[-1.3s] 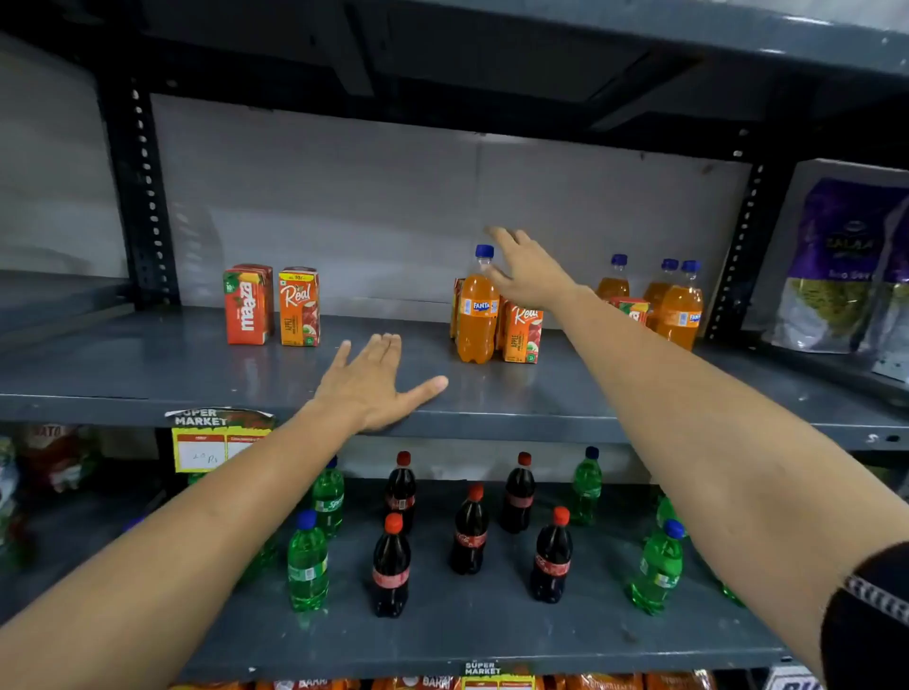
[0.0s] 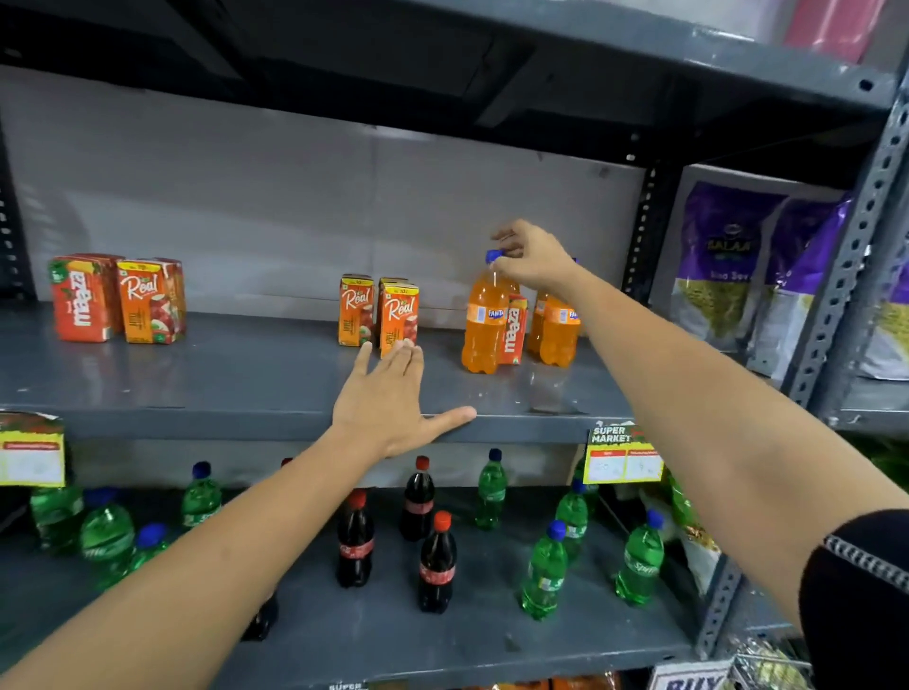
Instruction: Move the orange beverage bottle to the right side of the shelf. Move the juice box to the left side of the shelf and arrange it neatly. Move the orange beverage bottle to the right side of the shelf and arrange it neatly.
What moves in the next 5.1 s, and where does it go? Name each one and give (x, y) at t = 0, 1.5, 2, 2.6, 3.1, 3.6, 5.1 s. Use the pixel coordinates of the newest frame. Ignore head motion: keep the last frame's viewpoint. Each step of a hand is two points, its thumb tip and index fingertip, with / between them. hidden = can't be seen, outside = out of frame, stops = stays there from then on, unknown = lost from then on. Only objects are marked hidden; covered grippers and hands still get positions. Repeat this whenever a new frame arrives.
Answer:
orange Fanta bottle: (487, 319) (463, 318) (463, 318) (463, 318) (463, 318) (479, 319) (511, 318)
red Maaza juice box: (513, 330) (199, 305) stops
orange Real juice box: (146, 302) (146, 302) (138, 301) (302, 313) (350, 322) stops
left hand: (469, 409)/(418, 340) (74, 411)/(75, 320) (65, 405)/(75, 319) (240, 415)/(219, 333) (280, 406)/(255, 334) (386, 427)/(349, 349) (26, 411)/(35, 332)
right hand: (497, 263)/(498, 239) (200, 285)/(214, 265) (126, 278)/(139, 254) (294, 280)/(301, 265) (349, 295)/(355, 271) (483, 268)/(483, 263) (180, 309)/(231, 283)

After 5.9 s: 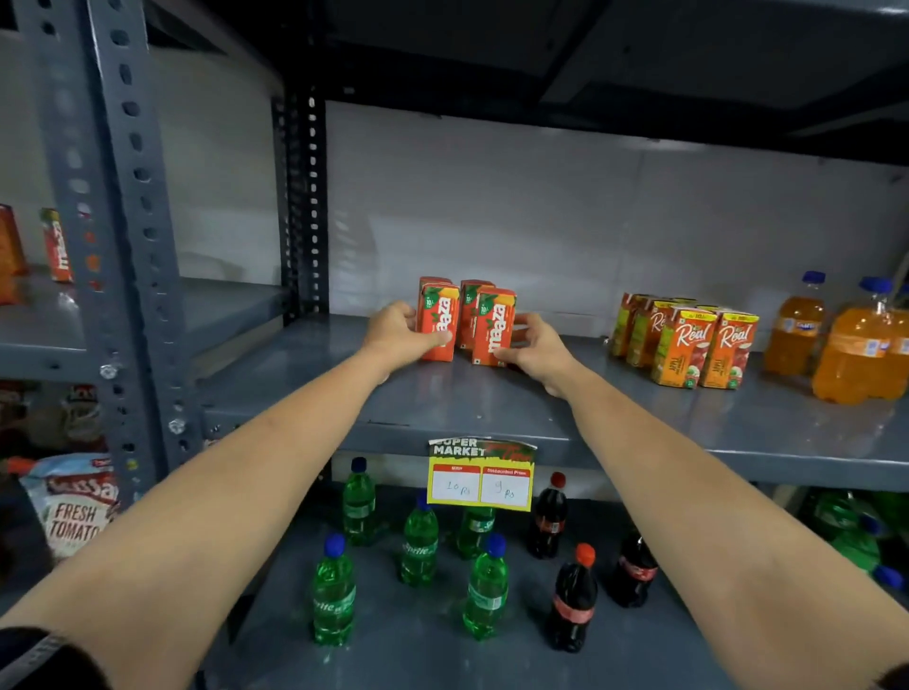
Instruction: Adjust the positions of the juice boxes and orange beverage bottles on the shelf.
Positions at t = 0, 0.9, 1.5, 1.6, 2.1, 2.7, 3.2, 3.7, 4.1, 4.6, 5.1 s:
left hand: (452, 336)/(417, 319) (438, 343)/(425, 325) (459, 368)/(443, 370) (499, 383)/(486, 386) (697, 381)/(644, 359) (692, 372)/(653, 361) (695, 373)/(654, 361) (690, 387)/(658, 387) (846, 408)/(817, 408) (889, 385)/(817, 364) (880, 383)/(819, 368)
right hand: (491, 352)/(510, 322) (484, 347)/(493, 323) (553, 373)/(562, 378) (596, 392)/(605, 395) (750, 384)/(766, 370) (723, 375)/(718, 362) (723, 373)/(716, 359) (755, 371)/(778, 374) (868, 402)/(888, 415) (880, 379)/(907, 362) (878, 379)/(891, 360)

